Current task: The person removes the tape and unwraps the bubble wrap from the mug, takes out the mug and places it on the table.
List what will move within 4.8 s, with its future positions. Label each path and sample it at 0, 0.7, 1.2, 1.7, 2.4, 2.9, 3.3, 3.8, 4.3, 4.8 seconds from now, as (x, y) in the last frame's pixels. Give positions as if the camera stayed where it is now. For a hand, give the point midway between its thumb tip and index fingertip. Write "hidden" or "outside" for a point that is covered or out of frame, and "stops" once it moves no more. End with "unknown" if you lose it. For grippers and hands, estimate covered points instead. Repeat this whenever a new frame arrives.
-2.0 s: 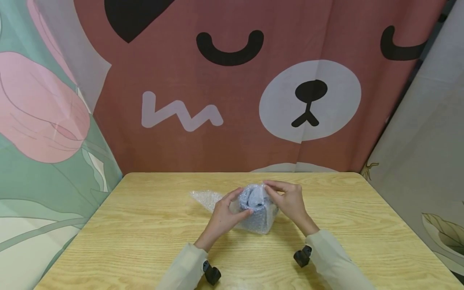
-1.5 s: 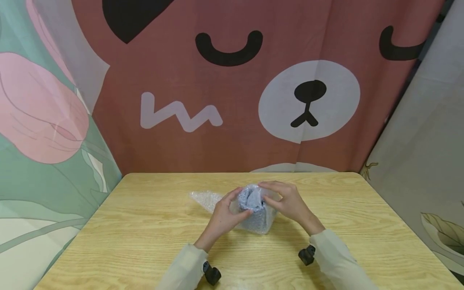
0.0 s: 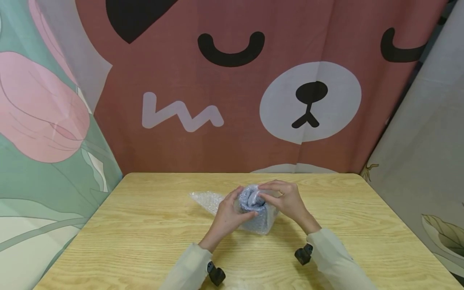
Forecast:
right hand: (261, 193) (263, 190) (263, 186) (265, 183) (267, 181) (268, 180) (269, 179) (272, 176) (274, 174) (278, 171)

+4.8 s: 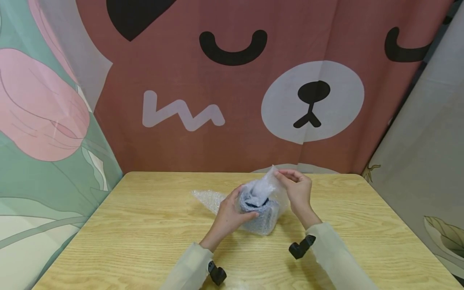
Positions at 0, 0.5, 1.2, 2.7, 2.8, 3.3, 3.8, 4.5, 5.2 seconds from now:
right hand: (280, 171) (277, 177) (272, 186) (264, 197) (264, 195) (262, 185) (267, 174) (276, 181) (268, 192)

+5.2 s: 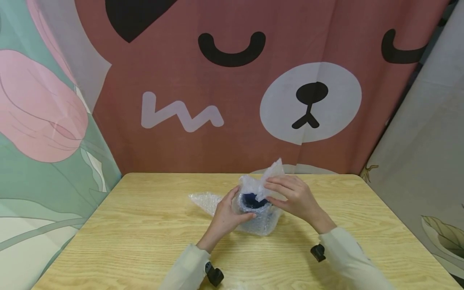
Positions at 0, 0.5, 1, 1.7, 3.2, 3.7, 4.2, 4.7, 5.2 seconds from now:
right hand: (267, 193) (271, 185) (276, 175) (282, 169) (288, 175) (292, 173) (297, 169) (300, 171) (305, 173)

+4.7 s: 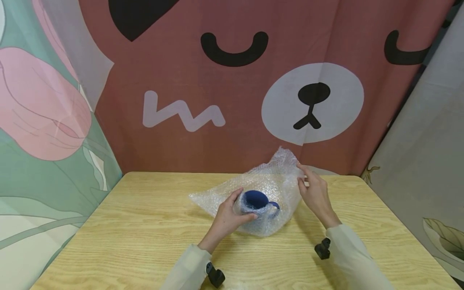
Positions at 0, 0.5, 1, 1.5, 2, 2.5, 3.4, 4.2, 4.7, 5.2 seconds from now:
clear bubble wrap sheet: (262, 196) (264, 196) (265, 196) (266, 197) (267, 198) (268, 198) (270, 199) stops
right hand: (301, 172) (307, 173) (321, 180) (324, 183) (327, 190) (330, 201) (333, 212) (333, 217) (334, 214) (334, 200)

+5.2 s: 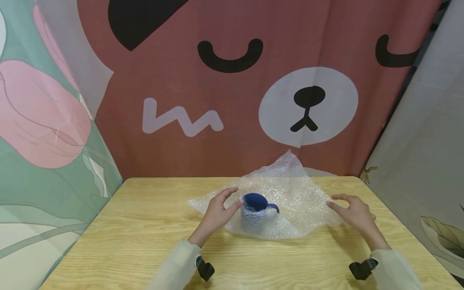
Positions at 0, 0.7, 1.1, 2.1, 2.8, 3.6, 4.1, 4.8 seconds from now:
right hand: (332, 200) (306, 189) (285, 198) (269, 210) (268, 210) (267, 213) (267, 216) (267, 217)

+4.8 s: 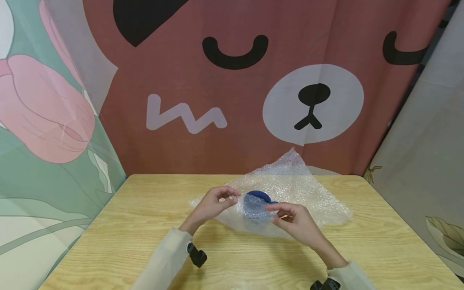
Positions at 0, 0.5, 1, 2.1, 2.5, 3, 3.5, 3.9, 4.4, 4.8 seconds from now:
clear bubble wrap sheet: (273, 200) (273, 200) (273, 200) (273, 202) (272, 204) (270, 207) stops
left hand: (241, 199) (239, 199) (240, 202) (234, 218) (235, 233) (232, 251) (226, 259) (230, 268) stops
right hand: (270, 215) (269, 215) (268, 218) (265, 235) (265, 244) (268, 262) (270, 265) (270, 271) stops

